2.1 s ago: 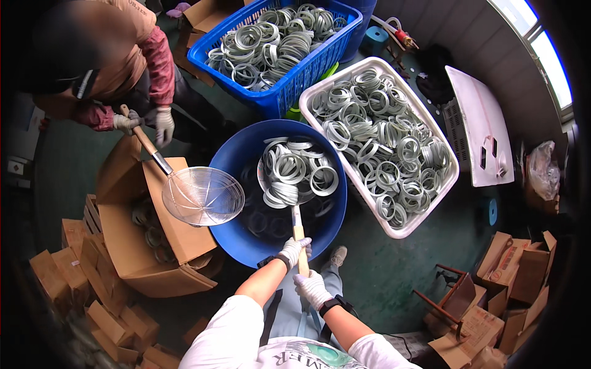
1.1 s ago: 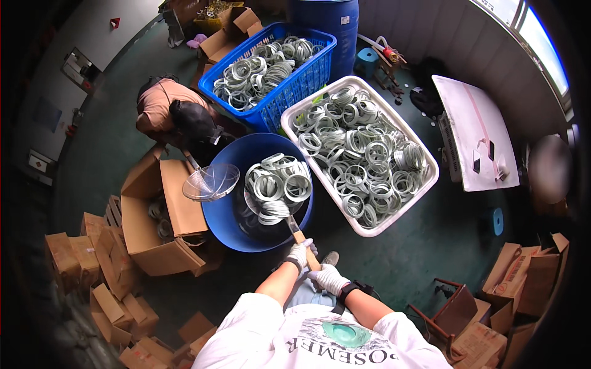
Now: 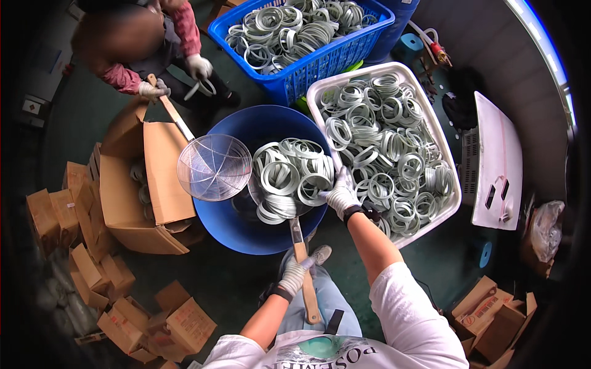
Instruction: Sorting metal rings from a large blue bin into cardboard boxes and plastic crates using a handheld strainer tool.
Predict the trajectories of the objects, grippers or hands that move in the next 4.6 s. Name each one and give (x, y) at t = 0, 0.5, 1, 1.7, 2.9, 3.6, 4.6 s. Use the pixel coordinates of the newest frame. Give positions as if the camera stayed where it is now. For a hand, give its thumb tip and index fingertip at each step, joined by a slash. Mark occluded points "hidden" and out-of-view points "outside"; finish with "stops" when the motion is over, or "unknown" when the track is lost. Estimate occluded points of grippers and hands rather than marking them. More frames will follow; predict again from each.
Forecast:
wire strainer with wooden handle: (295, 224) (292, 225) (286, 231) (262, 243) (281, 232) (263, 242) (268, 253)
heap of metal rings: (290, 178) (284, 177) (278, 180) (263, 179) (311, 165) (285, 164) (292, 190)
left hand: (313, 259)/(309, 258) (311, 263)/(307, 262) (306, 270)/(303, 269) (272, 288)/(269, 285) (262, 290)/(260, 285) (255, 297)/(252, 293) (261, 296)/(257, 292)
right hand: (323, 196)/(347, 168) (309, 190)/(327, 159) (302, 195)/(315, 158) (284, 199)/(294, 154) (364, 146)/(369, 132) (407, 255)/(410, 247) (367, 292)/(371, 286)

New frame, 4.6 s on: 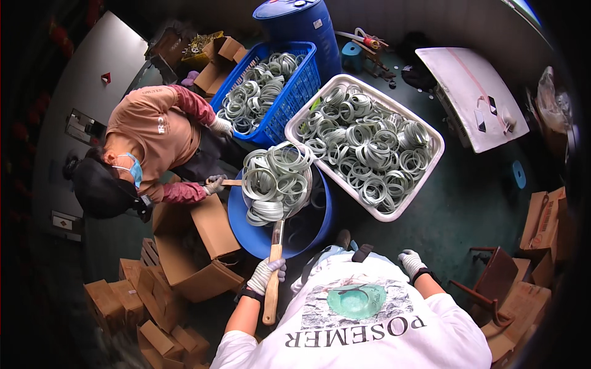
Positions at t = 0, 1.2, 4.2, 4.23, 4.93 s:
wire strainer with wooden handle: (278, 228) (292, 125) (330, 181) (329, 192) (294, 219)
left hand: (283, 260)/(282, 261) (297, 153)/(293, 137) (323, 333)/(321, 336) (320, 338)/(319, 342) (319, 334)/(320, 337)
right hand: (400, 256)/(402, 250) (387, 285)/(389, 284) (342, 187)/(345, 185) (341, 200)/(344, 198) (309, 230)/(312, 227)

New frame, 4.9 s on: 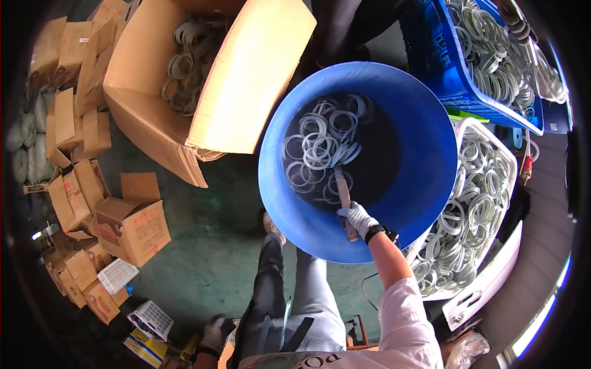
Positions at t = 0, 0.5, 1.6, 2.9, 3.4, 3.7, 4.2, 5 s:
wire strainer with wooden handle: (338, 173) (339, 177) (349, 294) (414, 317) (409, 318) (406, 318) (402, 320) (437, 331)
heap of metal rings: (327, 140) (344, 140) outside hidden hidden hidden hidden hidden
left hand: (229, 320)/(226, 320) (222, 310)/(220, 308) (188, 261)/(188, 258) (219, 268)/(219, 264) stops
right hand: (338, 212)/(342, 209) (344, 230)/(346, 224) (323, 345)/(329, 334) (376, 363)/(383, 350) (374, 362)/(381, 347) (371, 362)/(379, 347) (369, 362)/(376, 348) outside/(398, 357)

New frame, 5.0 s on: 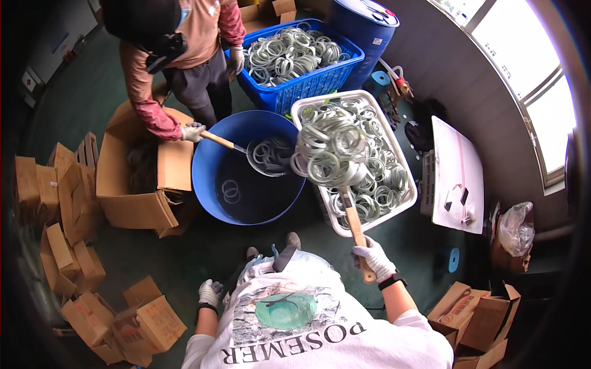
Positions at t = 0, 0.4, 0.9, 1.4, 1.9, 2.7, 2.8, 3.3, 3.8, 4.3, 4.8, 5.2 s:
wire strainer with wooden handle: (345, 194) (404, 190) (421, 181) (417, 184) (348, 188) (305, 216) (300, 214) (282, 169) (270, 194) (249, 173) (248, 171) (237, 178)
heap of metal rings: (331, 151) (385, 155) hidden hidden hidden hidden hidden hidden hidden hidden hidden hidden
small bunch of metal rings: hidden hidden hidden hidden hidden hidden hidden (230, 168) (230, 168) (230, 168) (248, 166) (234, 170)
left hand: (209, 278)/(210, 278) (216, 268)/(216, 267) (214, 272)/(214, 271) (215, 268)/(215, 267) (221, 270)/(220, 269) (236, 307)/(236, 306) (232, 309)/(231, 308) (264, 354)/(266, 355) (263, 347)/(265, 350) (237, 330)/(236, 330) (244, 326)/(245, 327) (235, 327)/(238, 329)
right hand: (355, 249)/(355, 241) (394, 240)/(400, 228) (398, 229)/(411, 216) (394, 244)/(406, 230) (366, 255)/(366, 235) (347, 232)/(344, 237) (339, 227)/(336, 231) (295, 188)/(296, 187) (280, 209)/(283, 208) (255, 180)/(255, 181) (255, 191)/(256, 186) (251, 200)/(251, 195)

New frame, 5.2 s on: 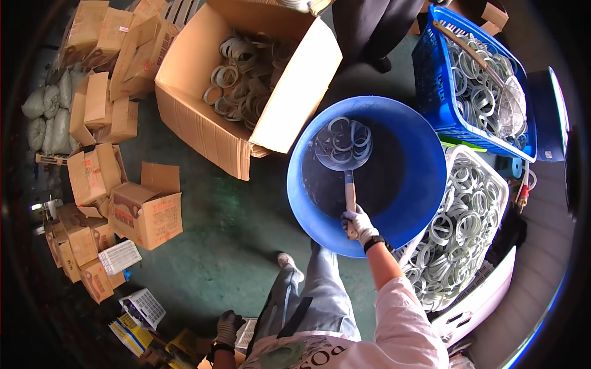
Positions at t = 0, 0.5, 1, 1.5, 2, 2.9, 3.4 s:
wire strainer with wooden handle: (348, 175) (358, 200) (362, 277) (357, 292) (372, 297) (439, 334) (459, 337)
small bunch of metal rings: (344, 140) (362, 136) (395, 178) (378, 187) (370, 187) (455, 265) hidden
left hand: (233, 313)/(233, 310) (218, 294)/(218, 291) (207, 269)/(207, 265) (215, 265)/(216, 261) (230, 279)/(230, 276) (262, 278)/(262, 272) (271, 274)/(269, 268)
right hand: (344, 214)/(347, 205) (348, 250)/(352, 236) (332, 327)/(344, 311) (335, 339)/(344, 323) (354, 343)/(359, 327) (386, 366)/(404, 357) (401, 364)/(420, 360)

